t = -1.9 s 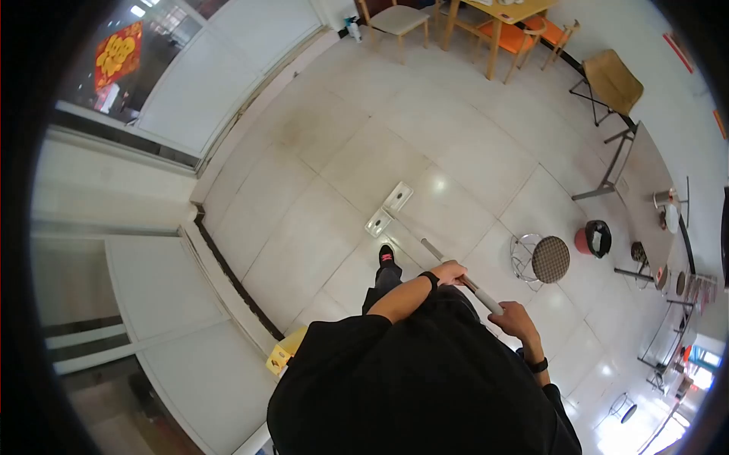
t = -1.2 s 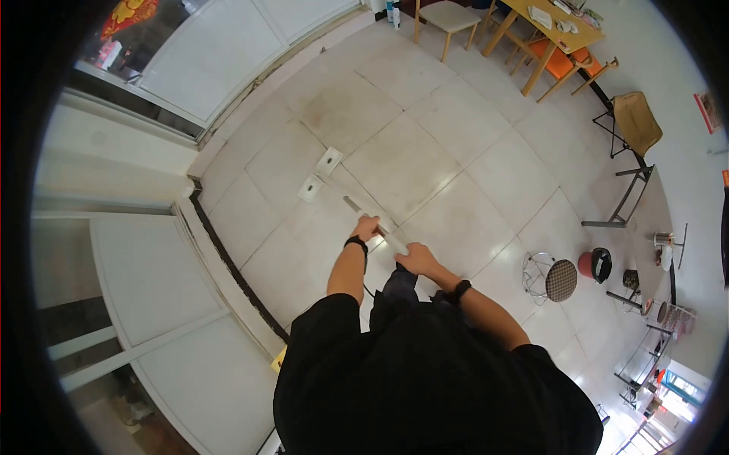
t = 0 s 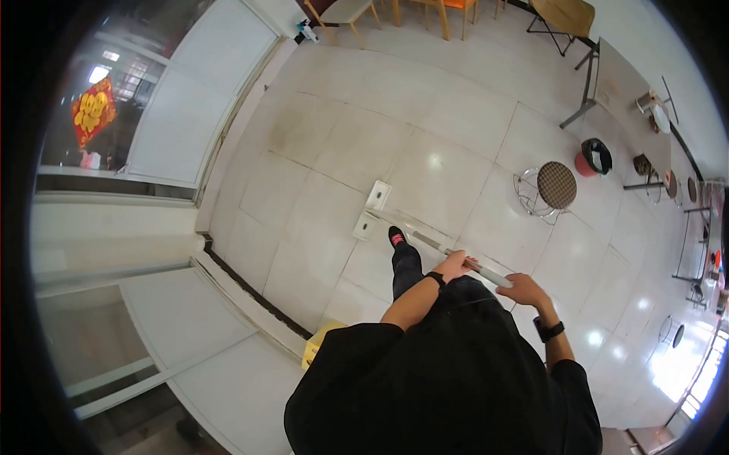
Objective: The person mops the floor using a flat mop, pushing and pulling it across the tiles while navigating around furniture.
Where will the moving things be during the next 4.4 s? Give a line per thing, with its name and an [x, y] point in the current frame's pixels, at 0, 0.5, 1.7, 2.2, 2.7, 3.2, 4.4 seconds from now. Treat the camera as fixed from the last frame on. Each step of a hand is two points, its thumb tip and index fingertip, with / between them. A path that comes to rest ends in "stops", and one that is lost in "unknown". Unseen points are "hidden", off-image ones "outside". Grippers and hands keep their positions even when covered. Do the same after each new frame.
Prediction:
white flat mop: [416, 235] [412, 240] [301, 224] [351, 291] [375, 316] [319, 293] [242, 257]
left hand: [465, 254]/[470, 255] [455, 257]/[460, 261] [337, 237]/[342, 240] [399, 304]/[404, 304] [425, 328]/[428, 327] [361, 303]/[366, 305] [274, 266]/[278, 266]
right hand: [501, 289]/[508, 287] [486, 299]/[494, 296] [342, 272]/[353, 273] [412, 353]/[424, 352] [433, 382]/[443, 379] [367, 346]/[379, 344] [263, 292]/[267, 295]

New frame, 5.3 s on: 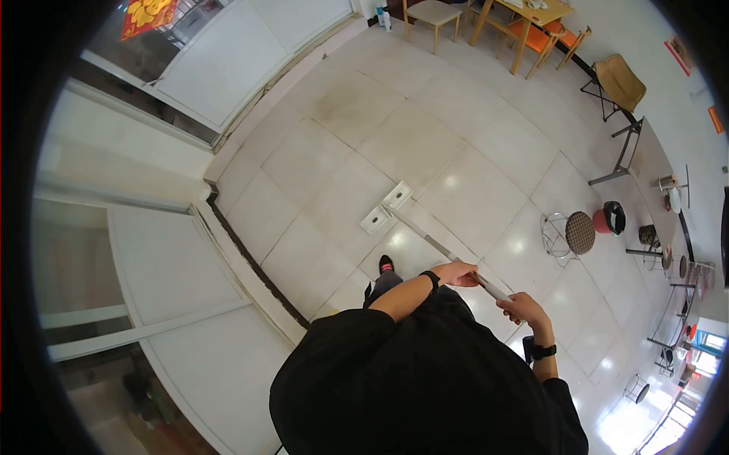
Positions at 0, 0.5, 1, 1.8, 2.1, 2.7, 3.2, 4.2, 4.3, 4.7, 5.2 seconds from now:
white flat mop: [429, 239] [430, 215] [355, 132] [425, 135] [488, 150] [519, 142] [465, 89] [489, 72] [507, 79] [559, 108] [570, 102]
left hand: [479, 269]/[480, 274] [476, 250]/[477, 254] [388, 159]/[389, 163] [464, 161]/[464, 165] [522, 181]/[523, 185] [544, 179]/[543, 183] [485, 118]/[486, 123] [514, 97]/[514, 101] [528, 102]/[529, 106] [570, 132]/[569, 135] [582, 133]/[580, 135]
right hand: [502, 303]/[509, 311] [501, 276]/[506, 283] [401, 165]/[410, 172] [491, 167]/[498, 174] [557, 189]/[562, 197] [573, 191]/[574, 199] [510, 120]/[515, 129] [541, 93]/[545, 100] [559, 100]/[563, 107] [609, 133]/[613, 145] [618, 135]/[620, 143]

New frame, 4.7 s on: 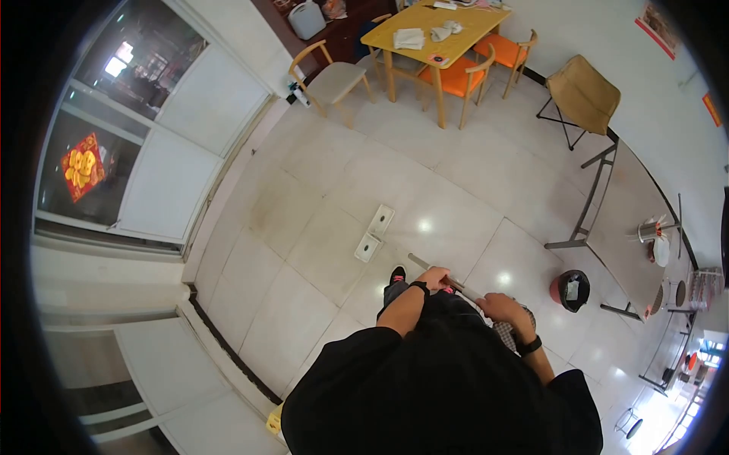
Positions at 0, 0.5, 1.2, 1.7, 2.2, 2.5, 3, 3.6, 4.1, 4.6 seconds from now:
white flat mop: [413, 258] [437, 239] [353, 160] [342, 151] [383, 158] [437, 170] [492, 173] [450, 137] [388, 110] [395, 121]
left hand: [449, 269]/[449, 272] [468, 267]/[467, 269] [386, 188]/[385, 187] [370, 172]/[373, 175] [420, 184]/[417, 183] [475, 202]/[473, 197] [525, 207]/[524, 205] [482, 170]/[480, 165] [418, 134]/[417, 136] [427, 148]/[425, 150]
right hand: [477, 301]/[486, 311] [496, 299]/[506, 301] [395, 186]/[408, 192] [377, 173]/[382, 176] [442, 175]/[449, 179] [511, 194]/[519, 199] [566, 207]/[569, 216] [516, 159]/[519, 167] [438, 120]/[443, 126] [445, 138]/[452, 146]

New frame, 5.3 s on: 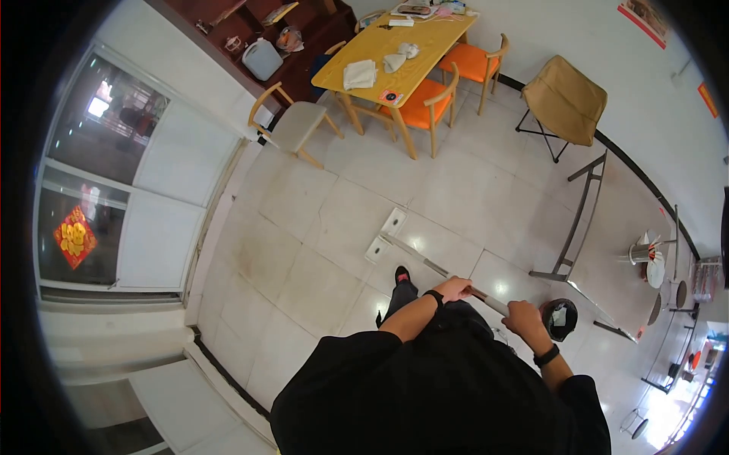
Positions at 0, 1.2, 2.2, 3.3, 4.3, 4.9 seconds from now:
white flat mop: [428, 263] [276, 279] [364, 353] [261, 337] [307, 387] [346, 416]
left hand: [471, 290]/[470, 289] [306, 287]/[310, 291] [408, 365]/[407, 360] [298, 342]/[298, 341] [350, 393]/[350, 390] [388, 420]/[389, 418]
right hand: [506, 320]/[514, 313] [312, 317]/[322, 316] [416, 403]/[430, 400] [296, 374]/[304, 374] [353, 426]/[361, 430] outside

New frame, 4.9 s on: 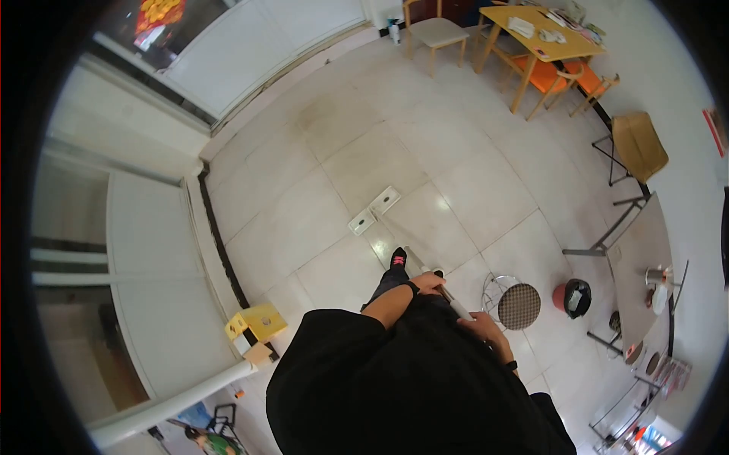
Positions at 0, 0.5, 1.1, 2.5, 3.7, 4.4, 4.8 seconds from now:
white flat mop: [410, 251] [359, 216] [288, 170] [321, 275] [240, 198] [259, 236] [251, 213]
left hand: [444, 284]/[443, 284] [396, 240]/[395, 244] [318, 191]/[319, 196] [360, 311]/[361, 312] [266, 219]/[268, 224] [297, 264]/[300, 265] [281, 235]/[284, 240]
right hand: [462, 320]/[466, 324] [403, 276]/[411, 286] [303, 207]/[308, 214] [353, 354]/[359, 358] [243, 242]/[248, 249] [273, 297]/[280, 304] [263, 265]/[269, 271]

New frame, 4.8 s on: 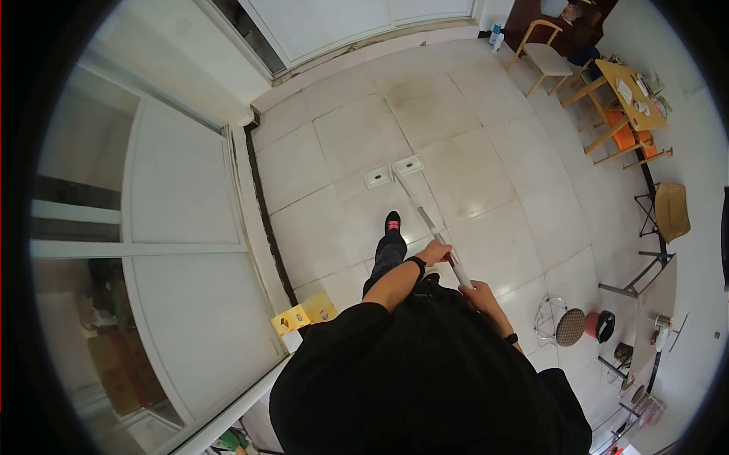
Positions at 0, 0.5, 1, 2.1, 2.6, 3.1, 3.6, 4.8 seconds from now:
white flat mop: [421, 212] [374, 127] [352, 91] [495, 191] [485, 139] [423, 69] [420, 66] [524, 122]
left hand: [452, 246]/[450, 251] [402, 167]/[403, 166] [377, 120]/[380, 122] [502, 238]/[503, 241] [486, 187]/[488, 189] [434, 103]/[435, 105] [442, 98]/[443, 102] [536, 169]/[536, 172]
right hand: [461, 288]/[464, 295] [405, 172]/[410, 179] [373, 121]/[377, 128] [541, 266]/[537, 274] [527, 200]/[526, 209] [449, 98]/[454, 109] [460, 86]/[465, 98] [579, 168]/[579, 179]

